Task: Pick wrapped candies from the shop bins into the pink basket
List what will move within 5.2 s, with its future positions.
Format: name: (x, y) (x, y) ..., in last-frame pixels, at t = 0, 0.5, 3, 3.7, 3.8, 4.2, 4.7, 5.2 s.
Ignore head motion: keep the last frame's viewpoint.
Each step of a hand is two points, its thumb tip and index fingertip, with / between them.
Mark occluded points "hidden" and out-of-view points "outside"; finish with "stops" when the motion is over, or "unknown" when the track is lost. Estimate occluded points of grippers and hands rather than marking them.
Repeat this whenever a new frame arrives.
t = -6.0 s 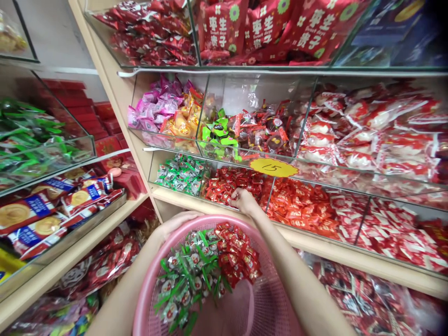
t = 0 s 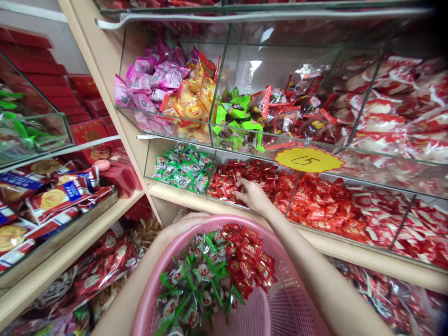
red wrapped candy: (239, 189) (245, 187) (251, 240) (235, 249) (236, 249) (237, 250) hidden hidden
right hand: (233, 192)/(235, 189) (238, 189)/(240, 187) (250, 245)/(250, 240) (233, 252)/(234, 252) (234, 253)/(235, 253) (241, 254)/(237, 252) (240, 210)/(237, 207) (242, 199)/(231, 192)

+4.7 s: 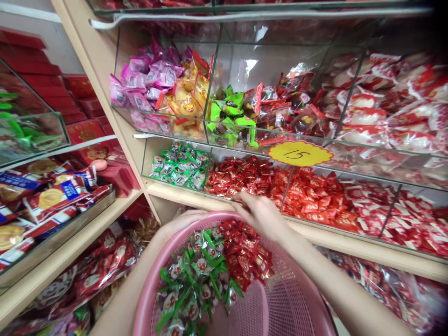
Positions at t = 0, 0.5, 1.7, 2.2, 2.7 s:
red wrapped candy: hidden (231, 189) (269, 248) (267, 250) (263, 246)
right hand: (236, 205)/(234, 202) (239, 195)/(228, 188) (272, 252)/(271, 247) (273, 248)/(274, 252) (267, 243)/(271, 246)

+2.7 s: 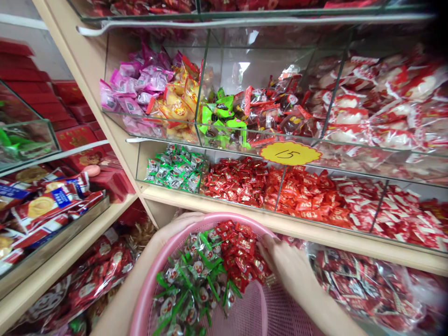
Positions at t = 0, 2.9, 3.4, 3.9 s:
red wrapped candy: (260, 245) (250, 245) (251, 243) hidden
right hand: (263, 243)/(267, 246) (253, 246)/(250, 242) (252, 246)/(251, 241) (241, 187)/(247, 188)

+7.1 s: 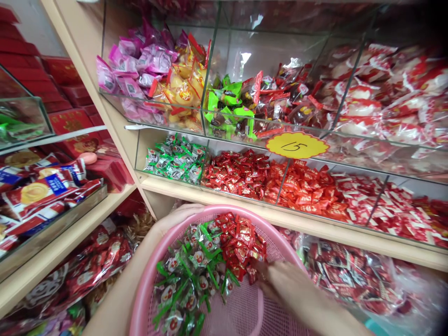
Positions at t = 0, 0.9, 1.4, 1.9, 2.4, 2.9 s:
red wrapped candy: hidden (248, 183) (249, 183) (243, 262) (231, 266) hidden
right hand: (264, 278)/(263, 281) (246, 191)/(247, 190) (246, 187)/(251, 186) (244, 265)/(251, 271) (238, 268)/(237, 269) (239, 190)/(239, 193)

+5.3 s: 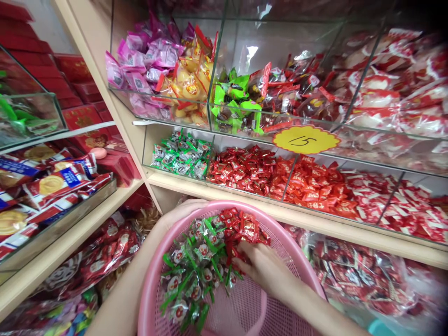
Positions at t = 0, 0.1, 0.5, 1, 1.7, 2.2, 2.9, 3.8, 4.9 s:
pink plastic basket: (234, 274) (234, 274) (234, 271) (234, 266) (233, 269) (233, 272) (233, 269) (232, 265) hidden
red wrapped candy: hidden hidden hidden hidden (231, 168) (243, 249) (243, 232) hidden hidden
red wrapped candy: hidden hidden hidden hidden hidden hidden hidden (234, 162) (256, 266)
right hand: (239, 258)/(244, 261) (236, 258)/(242, 261) (237, 246)/(239, 250) (234, 175)/(228, 165) (230, 172)/(231, 165) (244, 252)/(250, 250) (241, 230)/(248, 233) (232, 164)/(238, 164) (262, 270)/(263, 271)

